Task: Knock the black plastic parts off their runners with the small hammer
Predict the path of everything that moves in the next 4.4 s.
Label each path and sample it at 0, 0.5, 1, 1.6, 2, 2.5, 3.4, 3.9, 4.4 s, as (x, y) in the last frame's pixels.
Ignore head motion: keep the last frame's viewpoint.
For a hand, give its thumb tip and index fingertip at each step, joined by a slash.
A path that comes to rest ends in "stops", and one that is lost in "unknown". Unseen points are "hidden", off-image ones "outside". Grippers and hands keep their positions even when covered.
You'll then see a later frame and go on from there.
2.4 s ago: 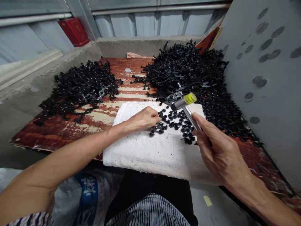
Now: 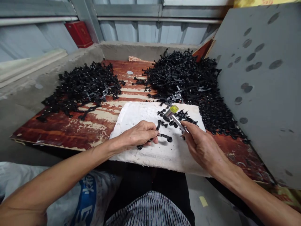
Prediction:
small hammer with yellow tip: (180, 124) (194, 139) (196, 142) (197, 142) (195, 142) (196, 126) (204, 134) (204, 137) (204, 140)
black plastic runner with parts: (158, 134) (160, 139) (164, 138) (164, 138) (163, 138) (162, 138) (141, 96) hidden hidden
left hand: (159, 132)/(155, 138) (164, 133)/(161, 139) (166, 133)/(164, 138) (167, 133)/(165, 139) (168, 133)/(161, 140) (167, 135)/(161, 139) (138, 94)/(134, 96) (175, 97)/(175, 98) (171, 102)/(170, 99)
right hand: (186, 134)/(178, 125) (199, 152)/(193, 139) (200, 151)/(195, 142) (200, 152)/(195, 142) (200, 151)/(193, 138) (207, 145)/(197, 125) (205, 142)/(199, 133) unknown

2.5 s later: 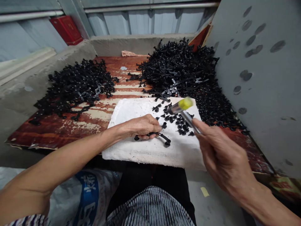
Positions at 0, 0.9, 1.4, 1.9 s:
small hammer with yellow tip: (189, 120) (199, 128) (199, 131) (199, 134)
black plastic runner with parts: (156, 134) (132, 92) hidden hidden
black plastic runner with parts: (164, 99) (164, 99) (167, 92) (161, 98)
left hand: (161, 131)/(154, 135) (128, 91)/(124, 93) (170, 90)/(169, 92) (164, 96)/(162, 93)
right hand: (200, 139)/(189, 119) (199, 136)/(194, 127) unknown

